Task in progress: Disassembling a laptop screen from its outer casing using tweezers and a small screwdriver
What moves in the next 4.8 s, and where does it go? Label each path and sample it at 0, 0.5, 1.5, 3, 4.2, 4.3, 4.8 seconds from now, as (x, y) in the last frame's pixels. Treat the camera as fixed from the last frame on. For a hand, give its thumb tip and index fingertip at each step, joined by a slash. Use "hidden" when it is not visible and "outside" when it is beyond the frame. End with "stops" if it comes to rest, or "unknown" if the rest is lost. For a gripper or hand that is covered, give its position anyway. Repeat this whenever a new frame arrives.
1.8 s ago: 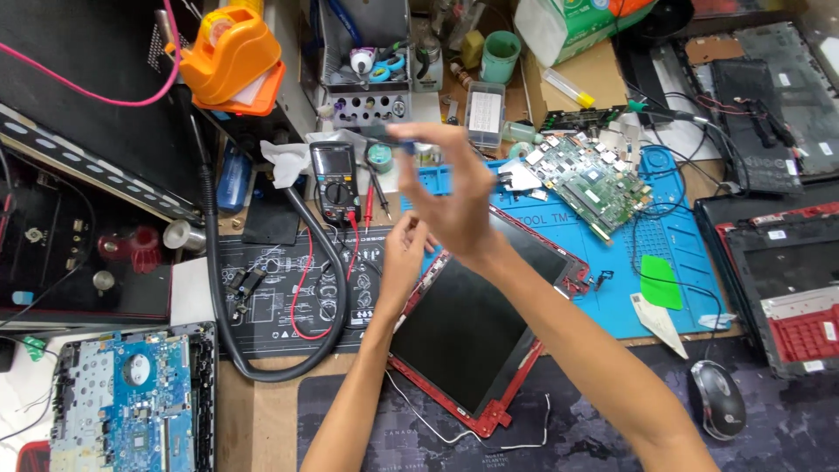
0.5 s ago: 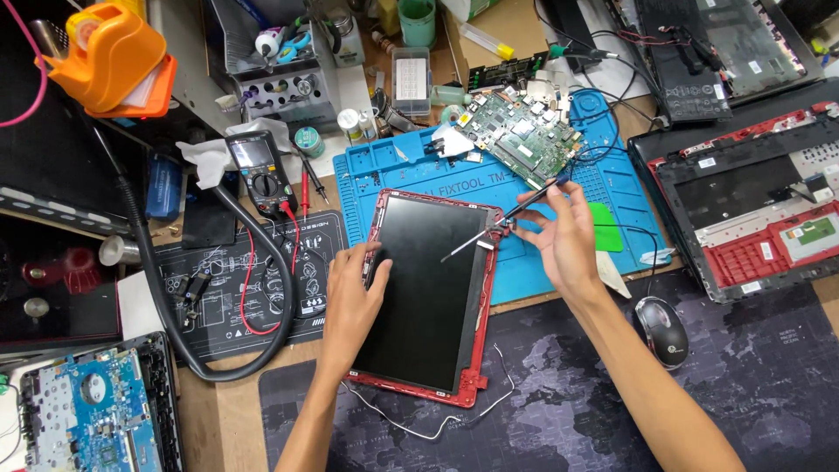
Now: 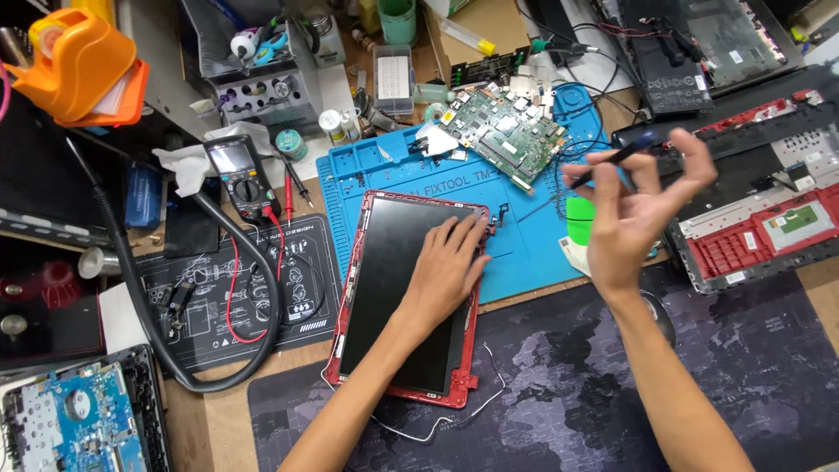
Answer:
small dark-handled screwdriver: (606, 163) (517, 184) (486, 172) (466, 171) (467, 167) (468, 167) (476, 155)
left hand: (487, 258)/(486, 219) (485, 264)/(492, 239) (483, 263)/(494, 239) (453, 205)/(453, 200) stops
right hand: (607, 157)/(666, 139) (526, 187)/(551, 160) (485, 171)/(506, 149) (470, 151)/(486, 140) (471, 154)/(481, 134) (461, 159)/(485, 132) (492, 135)/(511, 111)

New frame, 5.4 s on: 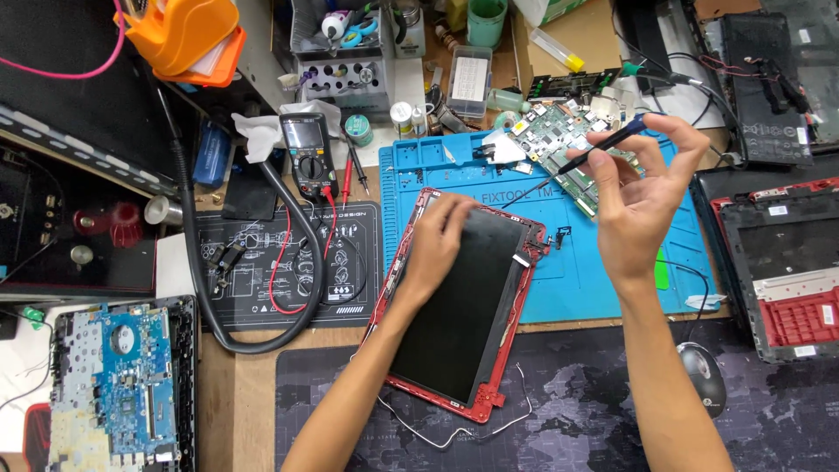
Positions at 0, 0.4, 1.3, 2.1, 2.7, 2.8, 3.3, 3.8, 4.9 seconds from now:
small dark-handled screwdriver: (573, 164) (569, 166) (567, 167) (508, 184) (313, 115) (290, 113) hidden hidden hidden
left hand: (467, 205)/(477, 206) (409, 187)/(412, 174) (411, 189)/(415, 170) (404, 219)/(409, 201) (396, 219)/(403, 204) (395, 217)/(400, 207) (398, 217)/(401, 208) (401, 218)/(402, 214) (490, 251)/(496, 235)
right hand: (595, 148)/(645, 129) (587, 155)/(634, 135) (584, 159)/(629, 138) (520, 176)/(561, 143) (319, 125)/(316, 127) (307, 125)/(294, 130) (292, 106)/(278, 108) (363, 154)/(345, 146) (558, 227)/(565, 217)

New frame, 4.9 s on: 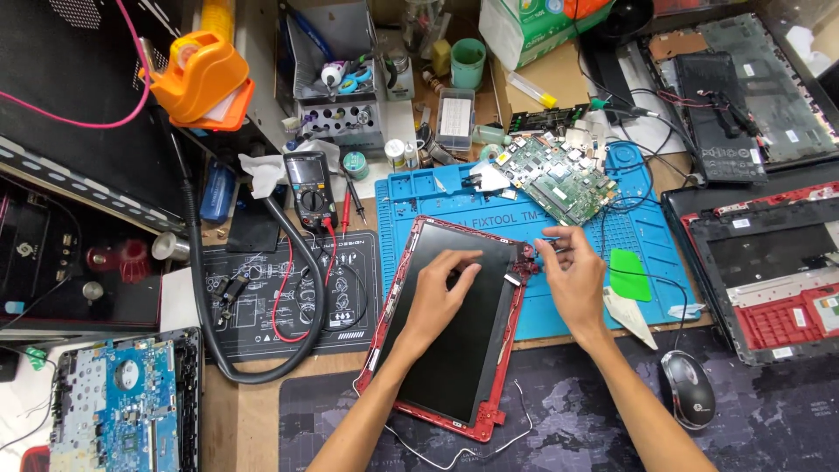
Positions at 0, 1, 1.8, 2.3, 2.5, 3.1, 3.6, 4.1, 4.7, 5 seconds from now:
small black hinge bracket: (552, 246) (459, 259) (458, 265) (458, 258) (454, 253) (454, 261) (453, 258) (454, 256) (468, 181) (470, 181)
left hand: (479, 267)/(484, 253) (457, 273)/(456, 254) (463, 283)/(457, 262) (466, 277)/(456, 249) (464, 271)/(459, 240) (467, 278)/(463, 250) (457, 261)/(458, 245) (450, 256)/(454, 236) (438, 249)/(448, 235) (438, 249)/(449, 236)
right hand: (541, 243)/(546, 234) (460, 256)/(458, 247) (458, 263)/(460, 259) (459, 263)/(458, 255) (464, 259)/(460, 248) (460, 266)/(453, 254) (464, 262)/(453, 251) (461, 259)/(460, 245) (482, 186)/(473, 185) (499, 185)/(483, 180)

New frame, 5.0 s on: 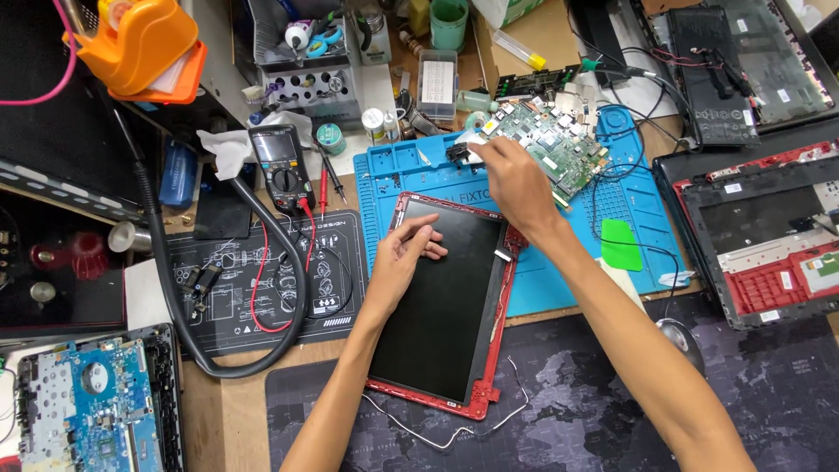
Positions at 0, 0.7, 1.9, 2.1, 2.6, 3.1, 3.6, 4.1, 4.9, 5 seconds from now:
laptop LCD panel: (435, 302) (437, 302) (452, 309) (461, 300) (479, 285) (464, 282) stops
red laptop lid casing: (438, 305) (439, 306) (452, 313) (461, 304) (479, 288) (464, 284) stops
left hand: (427, 228)/(437, 213) (407, 268)/(393, 245) (480, 257)/(502, 242) (500, 258)/(511, 232) (424, 264)/(424, 254) (428, 273)/(427, 257) (431, 268)/(431, 249) (421, 255)/(423, 239) (427, 255)/(430, 228) (425, 257)/(426, 228)
right hand: (488, 156)/(471, 151) (540, 235)/(528, 219) (531, 262)/(520, 245) (537, 283)/(525, 272) (546, 324)/(539, 288) (521, 318)/(531, 292) (528, 274)/(532, 289) (513, 239)/(503, 223) (516, 227)/(502, 211) (510, 227)/(498, 207)

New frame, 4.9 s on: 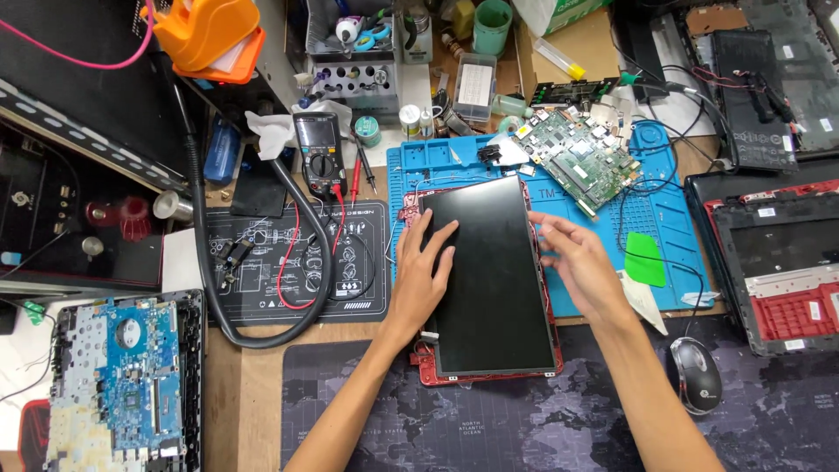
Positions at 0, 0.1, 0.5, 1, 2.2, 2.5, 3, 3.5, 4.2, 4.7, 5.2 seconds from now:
laptop LCD panel: (485, 278) (486, 277) (415, 304) (363, 296) (385, 290) (378, 288) (377, 296) stops
left hand: (452, 248)/(457, 223) (451, 249)/(454, 222) (383, 250)/(408, 230) (309, 249)/(357, 248) (358, 197)/(379, 213) (384, 228)/(368, 213) (358, 242)/(357, 206) (355, 248)/(351, 213) (361, 248)/(357, 212) (361, 244)/(362, 214) (358, 247)/(356, 218)
right hand: (543, 230)/(529, 213) (537, 227)/(527, 208) (425, 274)/(411, 226) (440, 272)/(433, 254) (431, 263)/(418, 261) (422, 258)/(420, 254) (423, 258)/(426, 238) (426, 265)/(423, 243) (422, 265)/(423, 249) (424, 266)/(425, 249) (427, 264)/(425, 257)

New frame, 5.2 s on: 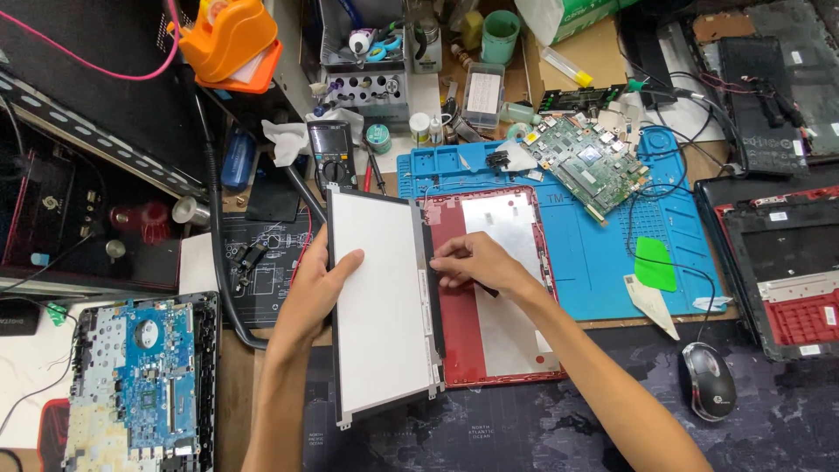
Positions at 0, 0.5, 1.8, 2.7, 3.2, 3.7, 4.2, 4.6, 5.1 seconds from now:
laptop LCD panel: (381, 302) (380, 301) (378, 301) (382, 283) (505, 260) (654, 293) outside outside outside
left hand: (366, 249)/(364, 221) (358, 251)/(357, 229) (357, 253)/(356, 225) (340, 242)/(329, 218) (398, 238)/(410, 223) (554, 272)/(555, 263) (772, 299)/(750, 288) (799, 281)/(768, 265) (774, 274)/(760, 253)
right hand: (433, 268)/(431, 261) (435, 267)/(433, 266) (438, 268)/(437, 271) (457, 242)/(440, 235) (583, 302)/(586, 261) (754, 288)/(748, 257) outside outside outside

